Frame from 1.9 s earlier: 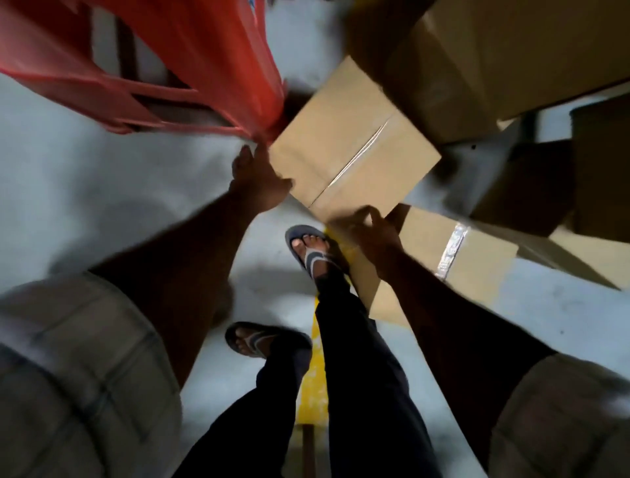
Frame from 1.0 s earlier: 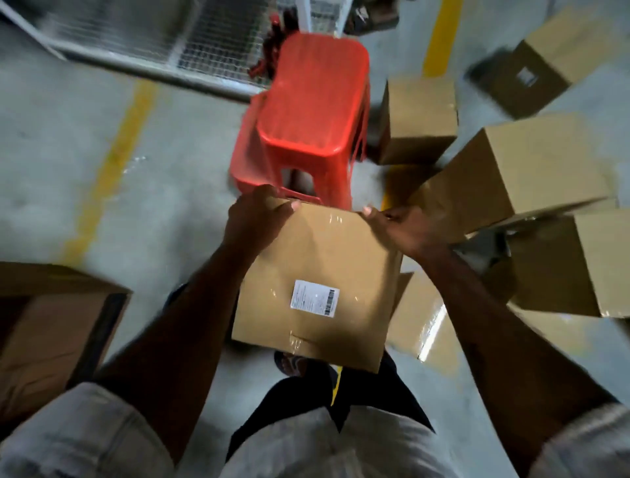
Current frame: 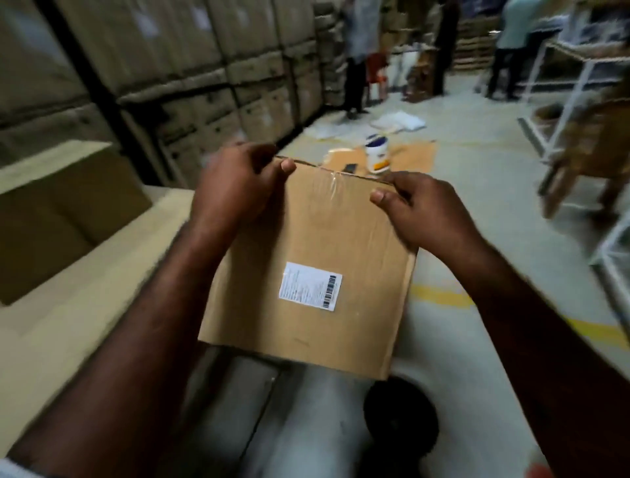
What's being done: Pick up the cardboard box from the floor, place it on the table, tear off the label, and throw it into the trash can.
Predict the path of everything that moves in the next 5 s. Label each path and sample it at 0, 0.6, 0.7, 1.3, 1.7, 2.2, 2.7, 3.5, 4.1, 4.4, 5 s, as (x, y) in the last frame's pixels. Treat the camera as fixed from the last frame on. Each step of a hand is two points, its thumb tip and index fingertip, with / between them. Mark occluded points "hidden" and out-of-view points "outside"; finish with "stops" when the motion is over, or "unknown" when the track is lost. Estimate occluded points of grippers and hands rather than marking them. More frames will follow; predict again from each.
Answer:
small cardboard box: (310, 268) outside outside (17, 243) (78, 223) (103, 213) (90, 202) (88, 213) (87, 215) (91, 217) (77, 213)
white barcode label: (310, 287) (4, 291) outside outside (46, 213) (80, 205) (81, 208) (82, 205) (82, 204) (82, 205) (65, 186)
left hand: (290, 159)/(277, 154) outside outside outside outside (48, 158)/(52, 154) (20, 157)/(21, 158) (53, 176)/(53, 173) (45, 169)/(45, 165) (46, 171)/(48, 167) (38, 156)/(31, 164)
right hand: (371, 191)/(376, 178) (51, 176)/(66, 168) (43, 189)/(57, 179) outside (14, 187)/(6, 175) (54, 178)/(52, 175) (66, 177)/(66, 178) (77, 197)/(59, 173) (90, 210)/(79, 194) (90, 214)/(89, 206) (94, 209)/(91, 205)

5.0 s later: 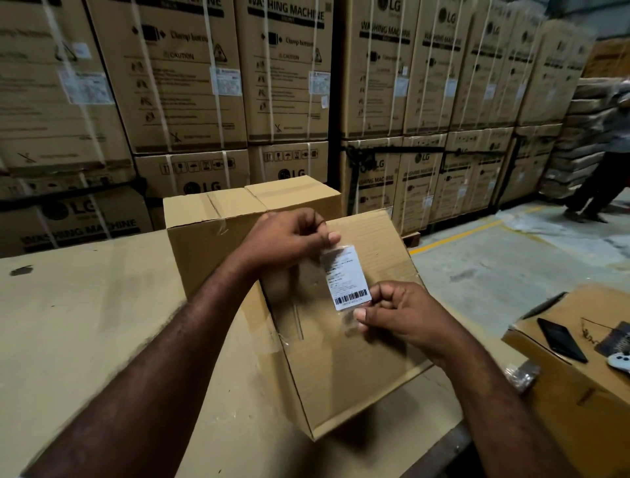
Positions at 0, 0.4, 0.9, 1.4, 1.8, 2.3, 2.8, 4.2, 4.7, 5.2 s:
small cardboard box: (343, 323) (349, 314) (352, 310) (344, 304) (345, 308) (331, 312) (225, 328) (101, 319) (100, 277) (103, 267)
white barcode label: (345, 278) (270, 157) (304, 203) (303, 206) (302, 210) (305, 211) (101, 286) (8, 450) (53, 409) (82, 319)
left hand: (344, 237)/(329, 238) (250, 146)/(243, 153) (304, 199)/(299, 192) (301, 205)/(296, 198) (303, 209)/(297, 201) (306, 212)/(299, 206) (100, 285)/(95, 284) (6, 414)/outside (49, 378)/(34, 387) (82, 296)/(76, 294)
right hand: (357, 317)/(357, 310) (351, 305)/(349, 293) (306, 329)/(323, 289) (307, 356)/(329, 316) (292, 310)/(314, 265) (334, 291)/(344, 263) (281, 320)/(347, 257) (106, 302)/(100, 272) (98, 264)/(93, 243) (100, 260)/(98, 237)

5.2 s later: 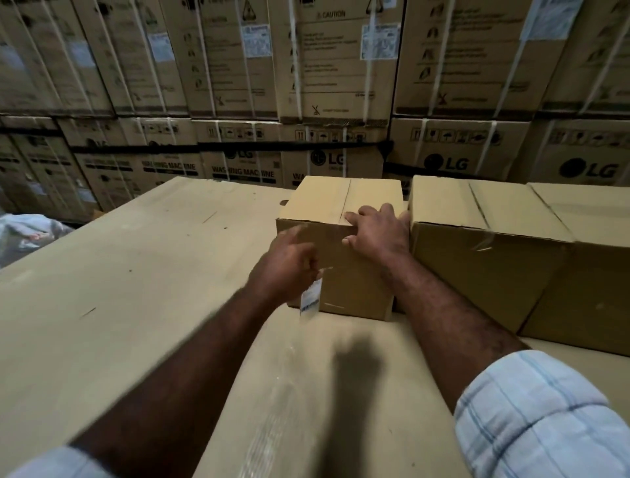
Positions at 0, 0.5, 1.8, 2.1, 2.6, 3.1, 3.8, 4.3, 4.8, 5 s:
small cardboard box: (343, 246) (349, 236) (325, 238) stops
white barcode label: (311, 296) (307, 281) (403, 330) outside hidden hidden hidden hidden hidden hidden
left hand: (318, 272)/(314, 269) (313, 261)/(313, 258) (387, 297)/(386, 275) outside unknown
right hand: (342, 236)/(348, 211) (362, 237)/(359, 203) (406, 315)/(408, 308) outside unknown

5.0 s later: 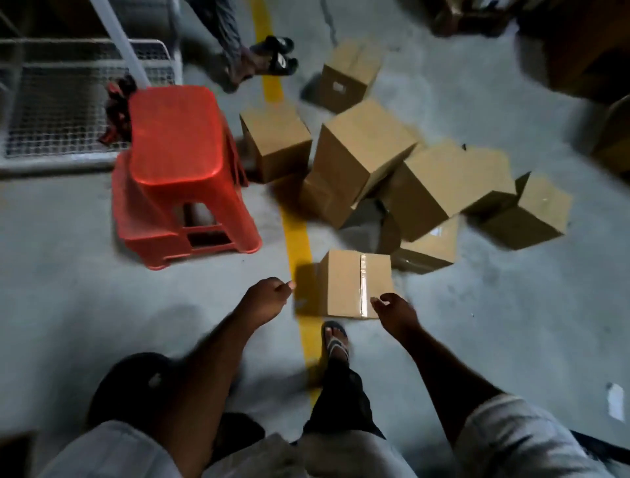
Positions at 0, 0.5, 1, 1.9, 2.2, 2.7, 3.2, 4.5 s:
scuffed cardboard box: (355, 284) (363, 281) (364, 273) (233, 317) hidden hidden hidden hidden
left hand: (292, 281)/(286, 299) (352, 292)/(336, 289) (351, 274)/(336, 261) outside unknown
right hand: (373, 297)/(381, 299) (382, 301)/(388, 288) (383, 266)/(384, 265) (186, 165)/(203, 171) unknown

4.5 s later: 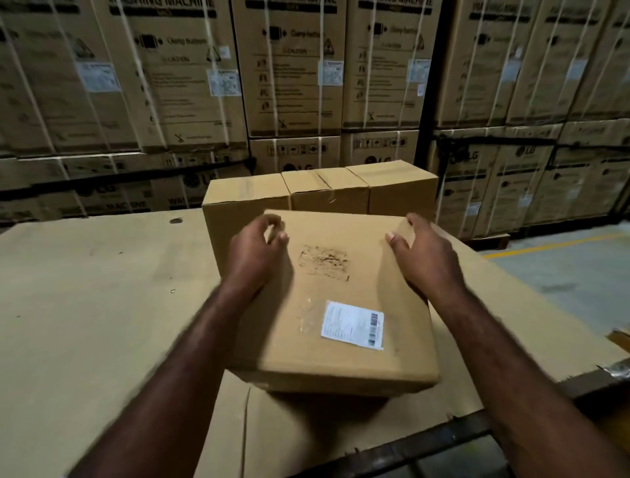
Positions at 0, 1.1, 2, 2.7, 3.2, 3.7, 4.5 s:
scuffed cardboard box: (333, 301) (319, 298) (322, 307) stops
white barcode label: (352, 325) (321, 280) (318, 285) (332, 263) (335, 252) (287, 230) (283, 236)
left hand: (283, 232)/(281, 218) (261, 236)/(261, 232) (308, 270)/(306, 268) (308, 256)/(309, 251) (317, 234)/(312, 223) (275, 225)/(251, 214) (269, 232)/(248, 224)
right hand: (390, 232)/(409, 215) (311, 269)/(312, 265) (317, 269)/(318, 272) (333, 256)/(329, 261) (346, 246)/(345, 244) (337, 290)/(343, 270) (289, 320)/(295, 283)

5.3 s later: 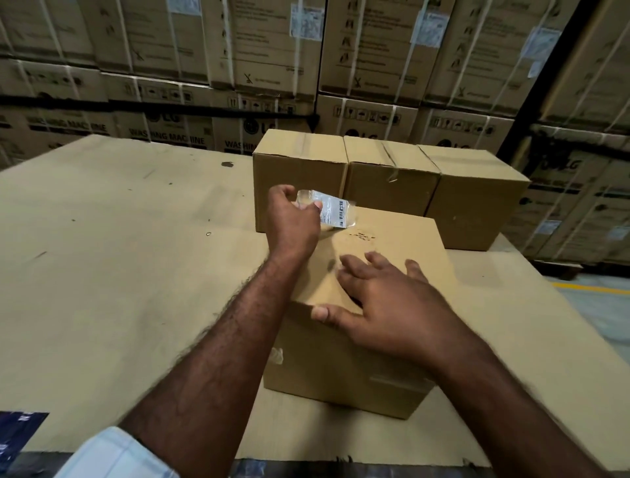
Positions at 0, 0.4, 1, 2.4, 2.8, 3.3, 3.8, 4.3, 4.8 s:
scuffed cardboard box: (356, 307) (356, 307) (356, 307) (349, 306) (280, 291) (186, 222) (156, 191) (176, 159) (191, 149)
white barcode label: (330, 209) (329, 209) (327, 208) (317, 198) (262, 207) (128, 195) (139, 231) (169, 197) (185, 180)
left hand: (315, 198)/(293, 185) (315, 196)/(293, 184) (316, 195)/(296, 184) (299, 195)/(290, 192) (247, 191)/(237, 180) (98, 189)/(74, 175) (125, 225)/(92, 178) (166, 190)/(135, 148) (183, 174)/(159, 136)
right hand: (314, 304)/(331, 260) (314, 301)/(328, 260) (320, 270)/(339, 250) (398, 276)/(428, 263) (336, 252)/(354, 261) (246, 255)/(257, 241) (210, 206)/(210, 172) (222, 171)/(223, 150) (236, 159)/(236, 139)

